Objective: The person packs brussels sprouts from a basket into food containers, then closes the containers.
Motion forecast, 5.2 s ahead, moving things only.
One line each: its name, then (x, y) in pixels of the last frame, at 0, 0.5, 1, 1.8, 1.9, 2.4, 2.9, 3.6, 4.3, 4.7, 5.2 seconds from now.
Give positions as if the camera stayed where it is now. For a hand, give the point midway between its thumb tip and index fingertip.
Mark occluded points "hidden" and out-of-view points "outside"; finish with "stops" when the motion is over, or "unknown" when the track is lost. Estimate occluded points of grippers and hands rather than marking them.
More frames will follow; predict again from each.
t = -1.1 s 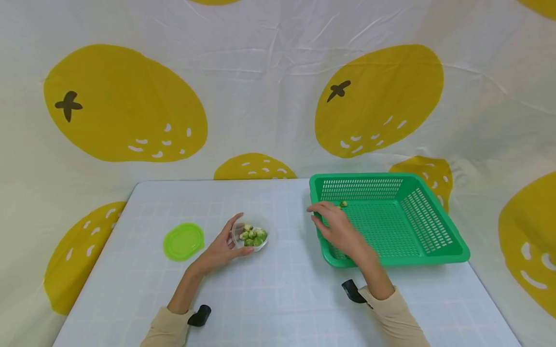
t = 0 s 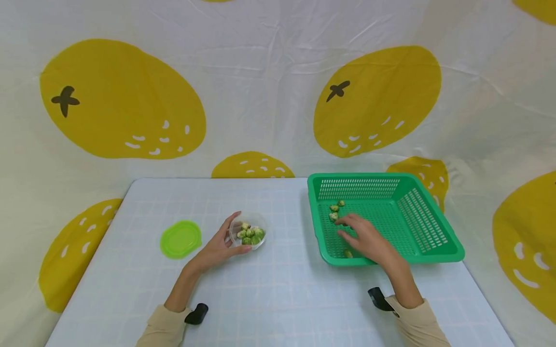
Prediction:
brussels sprout: (348, 254) (348, 254) hidden hidden hidden hidden (329, 213) (315, 203) (289, 206) (276, 211) (261, 217)
right hand: (337, 231) (336, 250) (332, 258) (339, 253) (337, 250) (328, 231) (321, 217) (306, 206) (280, 208) (266, 212) (251, 221)

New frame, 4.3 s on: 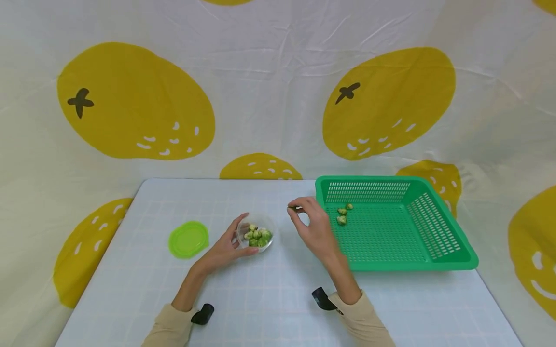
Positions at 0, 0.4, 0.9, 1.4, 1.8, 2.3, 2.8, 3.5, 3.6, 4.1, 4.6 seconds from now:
brussels sprout: (296, 208) (283, 213) (268, 219) (260, 226) (253, 230) hidden hidden (246, 236) stops
right hand: (288, 211) (273, 214) (258, 222) (250, 228) (244, 231) (241, 233) (240, 233) (240, 233) (240, 231) (249, 233) (259, 233)

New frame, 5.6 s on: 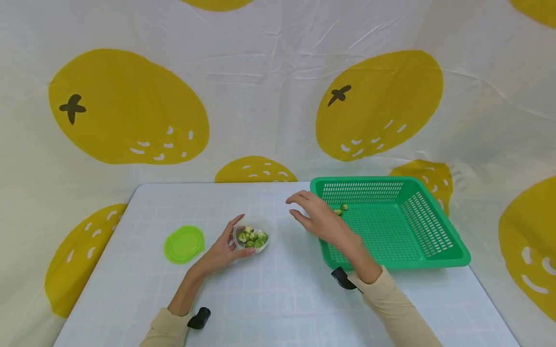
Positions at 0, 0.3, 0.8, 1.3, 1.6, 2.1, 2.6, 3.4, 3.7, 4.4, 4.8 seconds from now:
brussels sprout: (344, 207) (344, 207) hidden hidden hidden hidden (345, 206) (346, 206) (345, 205) (338, 200) (329, 198)
right hand: (287, 211) (296, 205) (313, 194) (326, 193) (331, 197) (339, 207) (344, 211) (345, 213) (343, 210) (334, 204) (326, 202)

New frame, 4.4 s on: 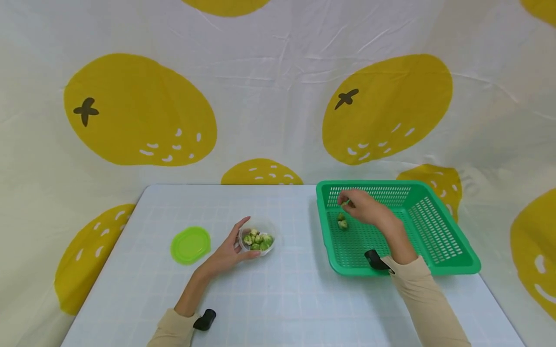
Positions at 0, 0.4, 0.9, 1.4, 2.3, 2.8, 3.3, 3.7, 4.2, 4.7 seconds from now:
brussels sprout: (344, 203) (336, 202) (319, 202) (299, 208) (276, 220) (268, 224) (264, 228) (261, 229) (260, 229) hidden
right hand: (340, 208) (332, 206) (316, 208) (295, 212) (271, 224) (264, 228) (260, 231) stops

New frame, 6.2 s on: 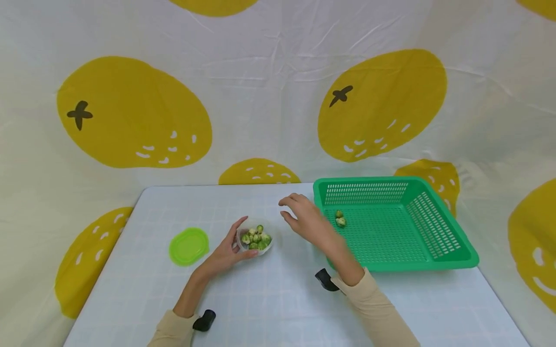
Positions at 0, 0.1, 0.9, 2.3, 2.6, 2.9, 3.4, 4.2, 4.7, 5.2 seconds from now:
brussels sprout: (339, 214) (339, 214) (339, 214) (339, 214) (339, 214) (336, 214) (336, 212) (333, 203) (325, 198) (309, 200)
right hand: (278, 212) (281, 210) (315, 191) (334, 212) (335, 215) (335, 215) (335, 212) (331, 205) (324, 201) (310, 203)

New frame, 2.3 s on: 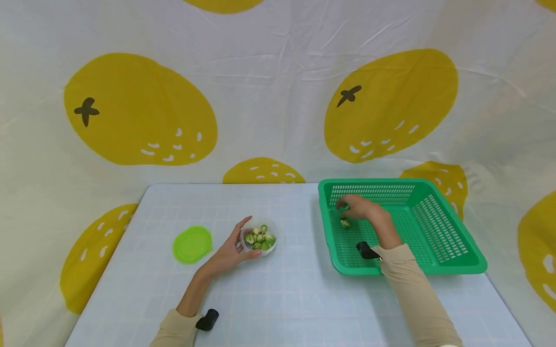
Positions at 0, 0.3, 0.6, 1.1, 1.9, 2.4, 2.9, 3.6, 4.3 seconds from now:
brussels sprout: (343, 216) (343, 216) (342, 215) (341, 213) (339, 205) (332, 200) (316, 201) (290, 210) (275, 218)
right hand: (339, 213) (340, 216) (340, 217) (340, 214) (336, 207) (330, 202) (315, 204) (288, 214) (272, 221)

